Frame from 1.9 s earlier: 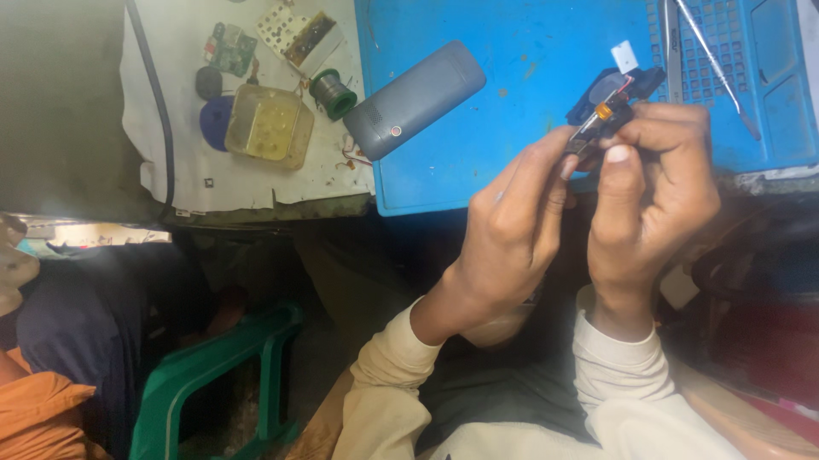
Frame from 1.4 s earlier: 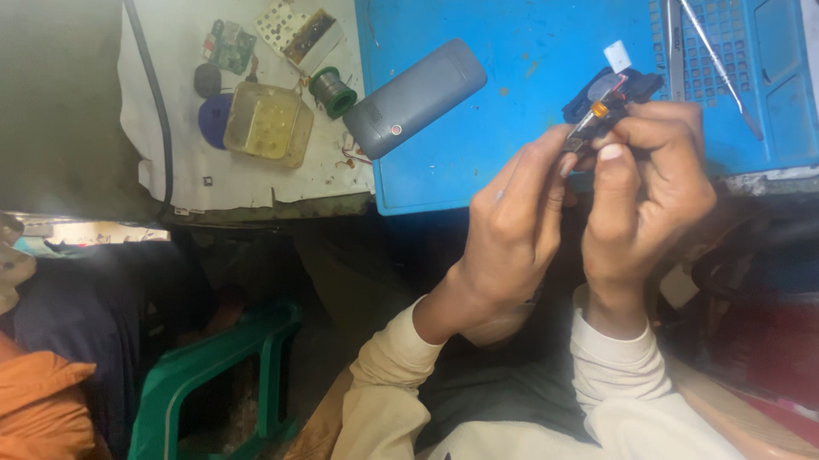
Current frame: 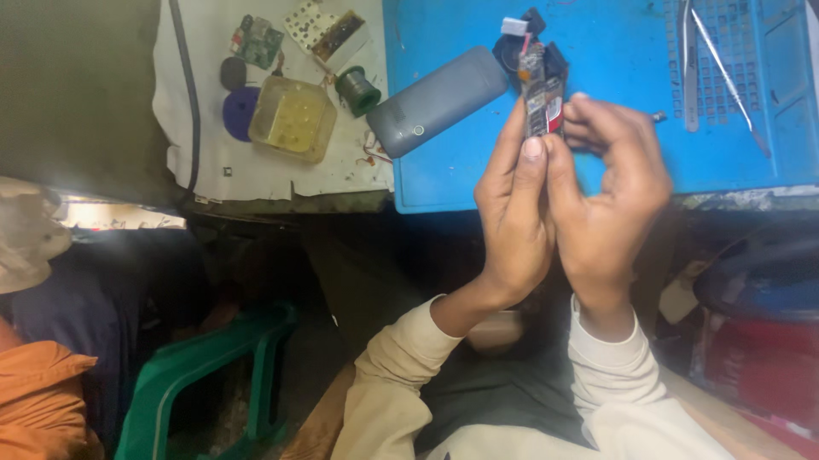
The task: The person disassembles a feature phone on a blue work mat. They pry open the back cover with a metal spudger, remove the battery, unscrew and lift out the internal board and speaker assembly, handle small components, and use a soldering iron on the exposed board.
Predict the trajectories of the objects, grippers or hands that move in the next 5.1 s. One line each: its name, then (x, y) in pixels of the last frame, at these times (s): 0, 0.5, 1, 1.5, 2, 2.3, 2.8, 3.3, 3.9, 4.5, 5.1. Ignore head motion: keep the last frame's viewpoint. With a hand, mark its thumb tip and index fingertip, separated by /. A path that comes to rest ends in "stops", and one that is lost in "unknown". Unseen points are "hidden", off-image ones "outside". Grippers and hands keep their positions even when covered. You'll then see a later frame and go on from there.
phone circuit board: (539, 102) (541, 106) (533, 110) (548, 117) (567, 111) (559, 139) (514, 121) stops
black speaker assembly: (522, 50) (527, 50) (517, 54) (527, 71) (603, 71) (548, 94) stops
red and white SIM adapter: (554, 115) (557, 118) (547, 130) (598, 135) (623, 118) (601, 128) (590, 151) (599, 172) (610, 207) (586, 230) (601, 147)
small white SIM card: hidden hidden hidden hidden hidden hidden hidden hidden (619, 202) (582, 215) (548, 154)
left hand: (531, 149)/(537, 99) (536, 155)/(535, 108) (522, 154)/(535, 94) (546, 153)/(536, 76) (557, 148)/(544, 70) (539, 161)/(529, 116) (569, 164)/(576, 142) (577, 178)/(583, 155) (600, 223)/(594, 179) (560, 226)/(563, 217) (541, 164)/(537, 157)
right hand: (551, 141)/(571, 110) (553, 129)/(598, 112) (540, 143)/(576, 140) (587, 141)/(597, 131) (617, 127)/(629, 97) (609, 127)/(618, 106) (608, 159)/(616, 135) (611, 179)/(626, 162) (594, 219)/(637, 198) (557, 223)/(602, 226) (626, 156)/(628, 141)

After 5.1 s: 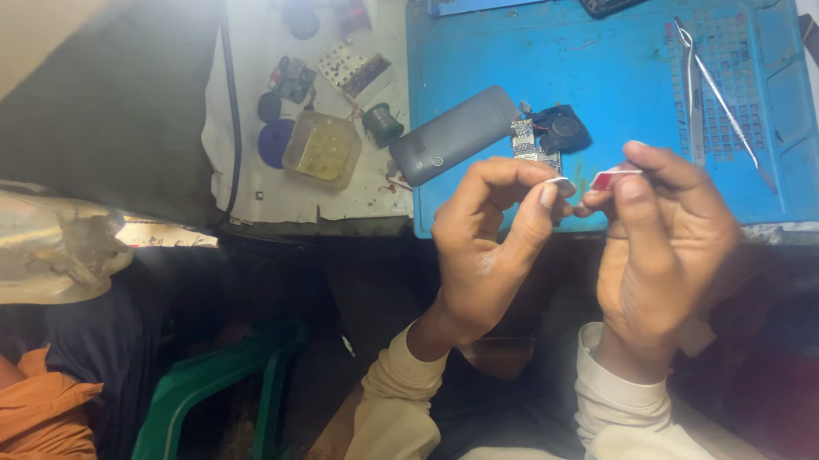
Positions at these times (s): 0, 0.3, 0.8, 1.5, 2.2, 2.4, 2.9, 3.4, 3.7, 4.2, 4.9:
phone circuit board: (530, 151) (530, 151) (530, 151) (530, 151) (530, 151) (530, 151) (530, 151) (530, 151) (534, 167) (549, 185) (570, 191)
black speaker assembly: (561, 130) (561, 130) (561, 130) (561, 130) (561, 130) (561, 130) (561, 130) (561, 130) (561, 130) (573, 115) (578, 125)
red and white SIM adapter: (612, 179) (593, 174) (599, 173) (593, 178) (556, 207) hidden hidden hidden hidden hidden hidden
small white SIM card: (561, 185) (579, 189) hidden hidden (583, 221) (594, 207) (604, 209) (625, 185) hidden hidden hidden
grey phone back cover: (453, 135) (453, 135) (453, 135) (453, 135) (453, 135) (453, 135) (453, 135) (453, 135) (453, 135) (453, 135) (467, 122)
left hand: (553, 195)/(549, 187) (561, 194)/(562, 175) (567, 204)/(589, 175) (576, 197)/(585, 171) (517, 216)/(528, 209) outside (144, 3)/outside (511, 293)/(541, 291) (529, 180)/(516, 129) (540, 201)/(537, 155) (482, 158)/(455, 109)
right hand: (636, 188)/(638, 173) (611, 196)/(628, 174) (610, 192)/(616, 173) (596, 191)/(612, 189) (592, 220)/(602, 212) (603, 212)/(613, 206) (623, 201)/(626, 192) (633, 191)/(625, 182) (568, 145)/(573, 96) (593, 129)/(594, 94) (567, 156)/(583, 111)

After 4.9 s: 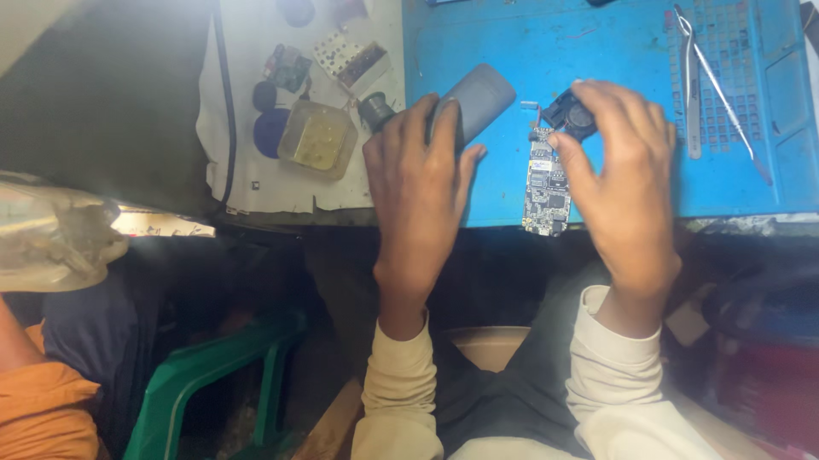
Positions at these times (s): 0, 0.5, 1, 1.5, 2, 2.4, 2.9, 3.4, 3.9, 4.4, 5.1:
phone circuit board: (546, 184) (546, 184) (587, 188) (583, 186) (576, 175) (579, 181) (581, 186) stops
black speaker assembly: (573, 115) (597, 102) (585, 97) (585, 97) (585, 97) (572, 98) (586, 114) (589, 118) (589, 118) (590, 120) (560, 139)
grey phone back cover: (463, 111) (477, 67) (458, 95) stops
left hand: (479, 148)/(452, 98) (492, 117)/(503, 68) (525, 132)/(539, 110) (543, 155)/(541, 136) (560, 176)/(538, 149) (577, 189)/(544, 142) (568, 218)/(541, 154) (546, 204)/(532, 148) (542, 198)/(529, 156) (556, 185)/(554, 146) (561, 192)/(544, 150)
right hand: (565, 146)/(580, 100) (591, 126)/(600, 89) (615, 135)/(629, 114) (586, 211)/(605, 171) (599, 164)/(588, 119) (570, 133)/(561, 78) (575, 155)/(598, 103) (608, 159)/(624, 120) (623, 169)/(631, 124) (592, 149)/(604, 90) (586, 175)/(601, 134)

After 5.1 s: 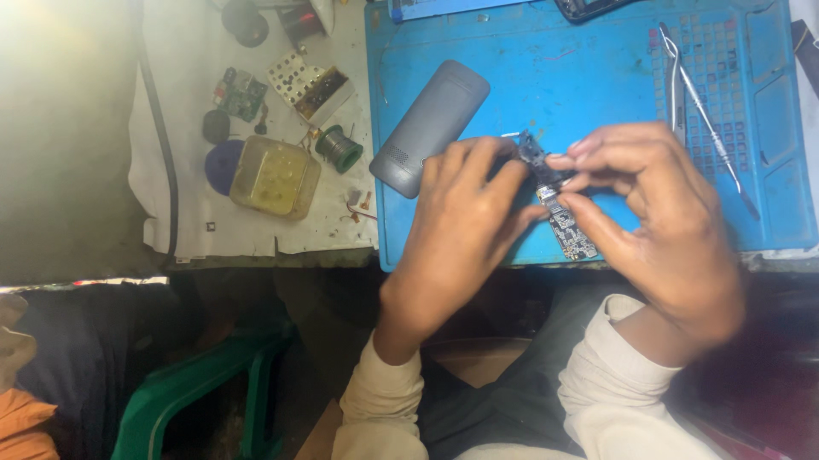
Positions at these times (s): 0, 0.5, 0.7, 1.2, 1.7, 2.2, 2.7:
phone circuit board: (563, 216) (568, 213) (568, 213) (568, 213) (571, 201) (565, 193) (541, 184)
black speaker assembly: (541, 161) (535, 168) (536, 166) (578, 124) (572, 130) (568, 134) (587, 164)
left hand: (543, 214)/(525, 170) (517, 202)/(522, 135) (514, 201)/(523, 135) (538, 191)/(530, 136) (559, 205)/(538, 160) (566, 222)/(538, 155) (533, 203)/(515, 127)
right hand: (569, 197)/(584, 159) (574, 193)/(580, 147) (558, 188)/(563, 142) (572, 129)/(600, 87) (582, 132)/(599, 113) (566, 142)/(579, 109) (594, 131)/(615, 98)

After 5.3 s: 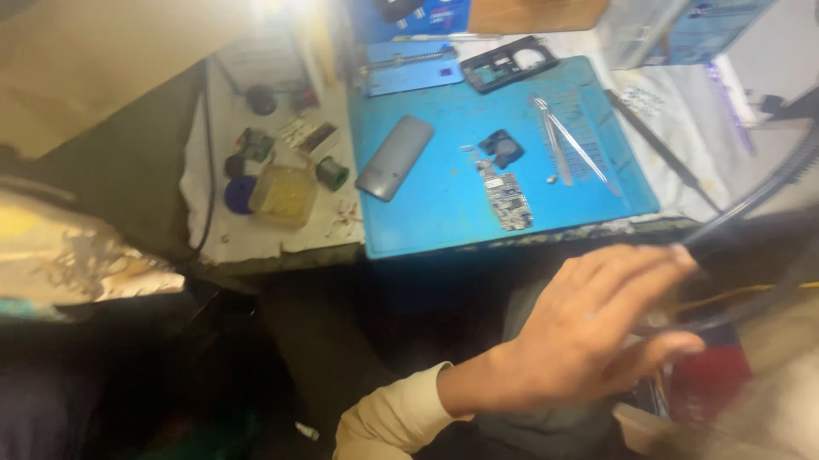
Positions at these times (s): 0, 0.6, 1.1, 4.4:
yellow-handled soldering iron: hidden (563, 196) (619, 251) hidden
left hand: (679, 337)/(667, 263) (592, 240)/(594, 227) (629, 293)/(631, 284) (418, 244)/(406, 250)

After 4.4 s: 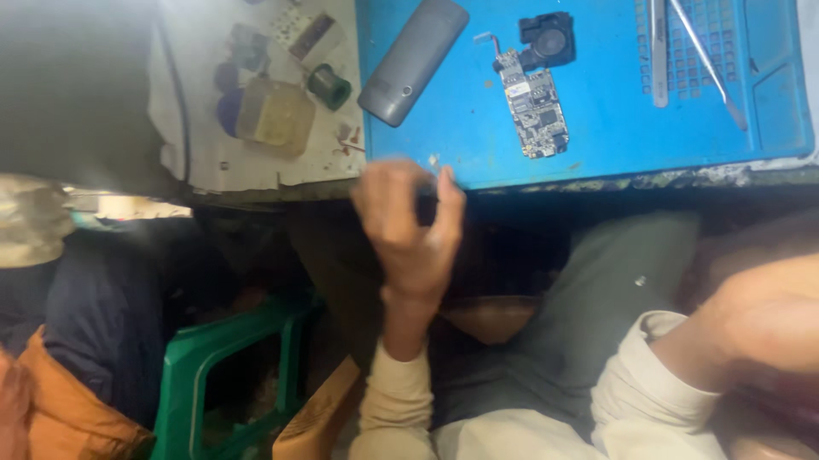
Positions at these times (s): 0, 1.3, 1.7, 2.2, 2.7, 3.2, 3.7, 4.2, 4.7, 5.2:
phone circuit board: (534, 109) (527, 142) (529, 144) (536, 152) (524, 147) (540, 149) stops
yellow-handled soldering iron: hidden (794, 149) (790, 146) (786, 171) (800, 198) (767, 227) (690, 228) (746, 209) (716, 219) (743, 233)
left hand: (446, 169)/(429, 177) (509, 189)/(522, 164) (555, 230)/(527, 147) (527, 206)/(538, 164) (534, 213)/(538, 180) (547, 215)/(546, 182) (559, 215)/(552, 183) (512, 160)/(526, 111) (561, 176)/(531, 122) (549, 172)/(539, 121)
right hand: outside/(798, 275) (805, 258)/(790, 273) (783, 250)/(776, 270) (808, 270)/(760, 241) (796, 240)/(779, 251) (802, 269)/(780, 248) (687, 261)/(739, 235) (783, 267)/(776, 233) (782, 197)/(746, 192) (787, 309)/(757, 265)

